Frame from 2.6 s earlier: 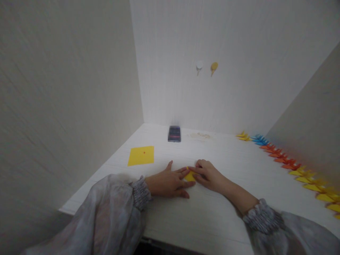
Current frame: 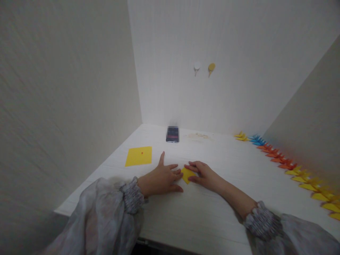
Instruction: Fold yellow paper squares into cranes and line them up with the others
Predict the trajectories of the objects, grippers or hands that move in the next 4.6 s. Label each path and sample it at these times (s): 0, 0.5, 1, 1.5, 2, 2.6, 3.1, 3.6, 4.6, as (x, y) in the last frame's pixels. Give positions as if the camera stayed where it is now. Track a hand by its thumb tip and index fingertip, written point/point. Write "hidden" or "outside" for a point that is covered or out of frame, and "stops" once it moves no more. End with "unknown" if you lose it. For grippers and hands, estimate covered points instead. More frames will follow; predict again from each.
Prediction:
folded yellow origami paper: (188, 175) (182, 178) (185, 170) (186, 169) (186, 169) (185, 168) (184, 168) (184, 168) (182, 170)
left hand: (183, 191)/(186, 179) (177, 170)/(179, 169) (178, 169)/(180, 165) (181, 166)/(184, 165) (182, 167)/(184, 164) (182, 167)/(184, 164) (182, 167)/(184, 163) (182, 167)/(184, 163) (181, 172)/(183, 161)
right hand: (189, 179)/(187, 166) (184, 189)/(180, 176) (191, 176)/(185, 174) (196, 173)/(188, 167) (196, 174)/(187, 167) (196, 175)/(186, 167) (195, 175)/(186, 167) (196, 176)/(186, 167) (195, 179)/(185, 172)

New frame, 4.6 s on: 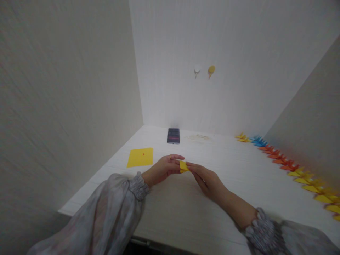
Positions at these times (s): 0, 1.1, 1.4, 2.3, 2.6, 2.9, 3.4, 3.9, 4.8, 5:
left hand: (182, 168)/(185, 159) (185, 171)/(182, 165) (185, 173)/(182, 168) (184, 172)/(178, 168) (185, 173)/(178, 169) (183, 168)/(177, 167) stops
right hand: (195, 175)/(186, 168) (191, 172)/(189, 167) (191, 172)/(190, 168) (188, 173)/(190, 172) stops

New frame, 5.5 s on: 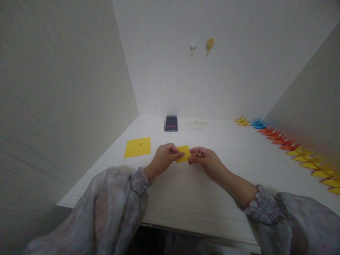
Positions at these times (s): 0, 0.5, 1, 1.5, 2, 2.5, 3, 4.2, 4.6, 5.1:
folded yellow origami paper: (183, 154) (184, 154) (185, 156) (184, 161) (184, 163) (185, 164) (187, 164) (185, 161) (190, 164) (191, 161)
left hand: (184, 153)/(177, 155) (185, 154)/(178, 153) (186, 156)/(177, 149) (188, 165)/(180, 154) (188, 167)/(181, 153) (187, 170)/(181, 155) (190, 171)/(184, 156) (185, 168)/(180, 153) (191, 170)/(185, 156) (188, 165)/(190, 154)
right hand: (189, 159)/(190, 153) (189, 159)/(190, 153) (192, 160)/(193, 152) (190, 164)/(191, 155) (192, 166)/(192, 155) (193, 164)/(193, 155) (187, 170)/(186, 156) (198, 159)/(193, 154) (190, 166)/(194, 170) (192, 162)/(194, 166)

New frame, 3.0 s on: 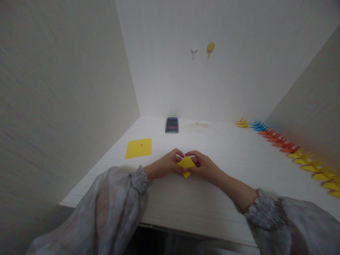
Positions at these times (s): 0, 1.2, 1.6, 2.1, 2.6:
left hand: (189, 172)/(183, 157) (184, 168)/(179, 154) (190, 170)/(184, 157) (187, 166)/(189, 156) (185, 160)/(184, 150)
right hand: (186, 170)/(186, 157) (197, 160)/(193, 155) (189, 167)/(193, 171) (191, 163)/(193, 167) (195, 158)/(192, 152)

